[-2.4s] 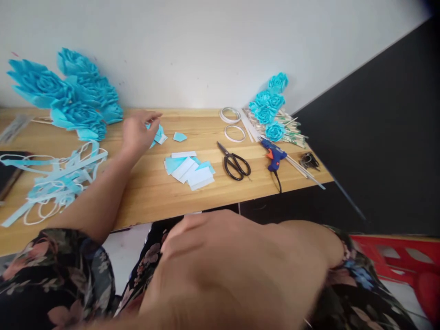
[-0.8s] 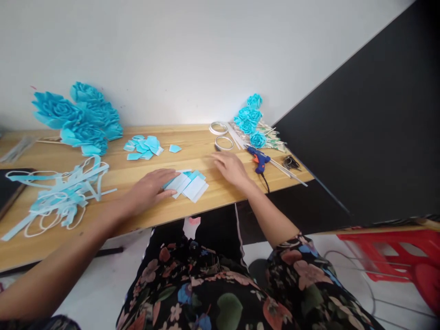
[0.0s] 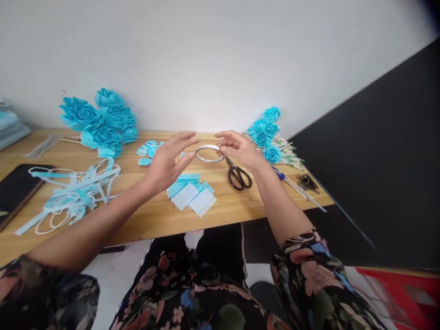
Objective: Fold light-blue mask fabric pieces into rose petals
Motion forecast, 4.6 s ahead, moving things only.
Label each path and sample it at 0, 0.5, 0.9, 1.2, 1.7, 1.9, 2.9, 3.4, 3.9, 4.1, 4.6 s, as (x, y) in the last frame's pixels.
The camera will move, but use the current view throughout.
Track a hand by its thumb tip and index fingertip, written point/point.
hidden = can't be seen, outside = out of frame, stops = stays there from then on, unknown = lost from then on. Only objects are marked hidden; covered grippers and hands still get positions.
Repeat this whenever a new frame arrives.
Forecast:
thin white tape roll: (210, 153) (197, 147) (198, 151) (198, 153) (198, 152) (198, 152) (195, 153) (196, 152) (192, 149) (191, 147) (189, 146)
left hand: (196, 152)/(200, 141) (189, 152)/(193, 153) (191, 154)/(197, 157) (189, 154)/(193, 162) (191, 154)/(192, 166) (190, 153)/(191, 168) (188, 150)/(195, 159) (188, 149)/(194, 159) (185, 147)/(192, 158) (185, 147)/(190, 157) (182, 146)/(187, 154)
right hand: (221, 149)/(216, 137) (210, 140)/(204, 139) (209, 145)/(204, 146) (208, 146)/(205, 150) (208, 146)/(205, 151) (208, 146)/(204, 149) (209, 145)/(204, 148) (211, 140)/(204, 147) (214, 139)/(207, 143) (220, 138)/(217, 137) (235, 177)/(237, 172)

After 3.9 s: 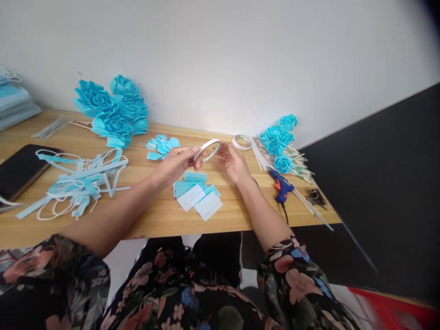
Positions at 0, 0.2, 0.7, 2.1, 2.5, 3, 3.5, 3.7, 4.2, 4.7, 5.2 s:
thin white tape roll: (207, 150) (206, 149) (204, 146) (196, 137) (204, 138) (210, 140) (210, 140) (210, 141) (209, 138) (208, 138) (203, 141)
black-handled scissors: (247, 185) (247, 185) (244, 181) (220, 156) (220, 158) (220, 157) (219, 159) (219, 159) (220, 158) (219, 159) (217, 166)
left hand: (200, 148)/(204, 159) (200, 147)/(203, 159) (197, 146)/(200, 155) (190, 138)/(196, 147) (199, 149)/(204, 158) (202, 154)/(204, 162) (203, 155)/(205, 161) (203, 155)/(205, 161) (204, 155)/(206, 161) (200, 154)/(206, 159) (198, 148)/(200, 155)
right hand: (228, 142)/(219, 144) (234, 141)/(230, 140) (243, 183)/(245, 178) (227, 158)/(200, 167) (223, 158)/(197, 164) (225, 159)/(198, 166) (224, 160)/(199, 167) (223, 160)/(199, 166) (223, 161)/(199, 166) (221, 162)/(199, 164) (217, 172)/(195, 172)

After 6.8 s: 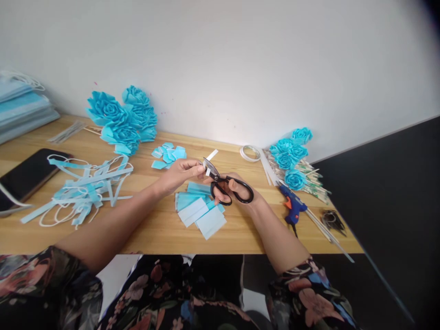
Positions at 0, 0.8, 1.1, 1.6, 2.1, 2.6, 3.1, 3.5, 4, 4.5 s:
thin white tape roll: (212, 156) (212, 156) (213, 154) (212, 155) (203, 149) (205, 151) (208, 152) stops
left hand: (206, 167)/(200, 179) (207, 170)/(201, 180) (205, 166)/(201, 178) (205, 165)/(205, 170) (197, 155)/(200, 167) (200, 159)/(202, 170) (203, 162)/(205, 171) (202, 163)/(205, 171) (202, 165)/(208, 169) (204, 162)/(204, 170)
right hand: (232, 181)/(204, 183) (228, 183)/(205, 183) (230, 180)/(205, 179) (224, 187)/(201, 185) (233, 185)/(204, 180) (228, 184)/(204, 182) (226, 181)/(203, 180) (225, 179)/(203, 180) (224, 179)/(203, 180) (229, 187)/(202, 182)

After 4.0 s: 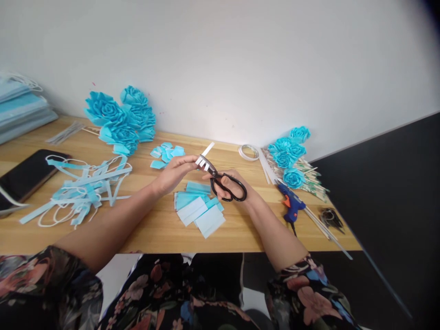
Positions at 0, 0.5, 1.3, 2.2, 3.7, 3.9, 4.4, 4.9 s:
left hand: (200, 164)/(207, 168) (203, 161)/(203, 169) (202, 161)/(205, 168) (201, 160)/(206, 163) (199, 159)/(200, 166) (196, 155)/(196, 167) (196, 153)/(202, 161) (206, 164)/(209, 168)
right hand: (222, 178)/(202, 179) (227, 186)/(201, 181) (226, 192)/(198, 185) (223, 182)/(204, 184) (228, 185)/(202, 184) (231, 186)/(204, 182) (234, 179)/(203, 180) (230, 182)/(201, 184)

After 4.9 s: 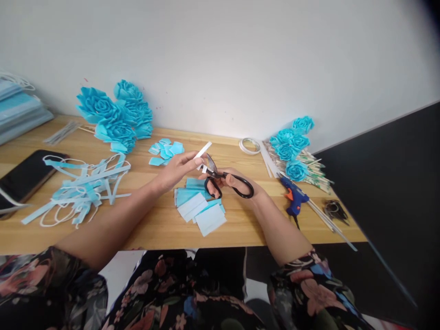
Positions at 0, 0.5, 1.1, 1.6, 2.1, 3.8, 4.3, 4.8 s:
thin white tape roll: (203, 150) (204, 152) (210, 157) (211, 155) (210, 154) (214, 150) (250, 173) (239, 170)
black-handled scissors: (222, 179) (221, 181) (220, 181) (221, 179) (220, 179) (248, 152) (336, 183) (257, 207)
left hand: (205, 159)/(209, 163) (206, 164)/(212, 157) (212, 177)/(215, 173) (211, 176)/(214, 175) (211, 175)/(217, 166) (219, 161)/(217, 165) (249, 181)/(254, 171) (235, 168)/(232, 170)
right hand: (230, 176)/(201, 180) (229, 181)/(202, 181) (229, 180)/(203, 182) (230, 178)/(204, 180) (228, 182)/(205, 187) (245, 166)/(234, 143) (345, 176)/(319, 170) (265, 201)/(259, 193)

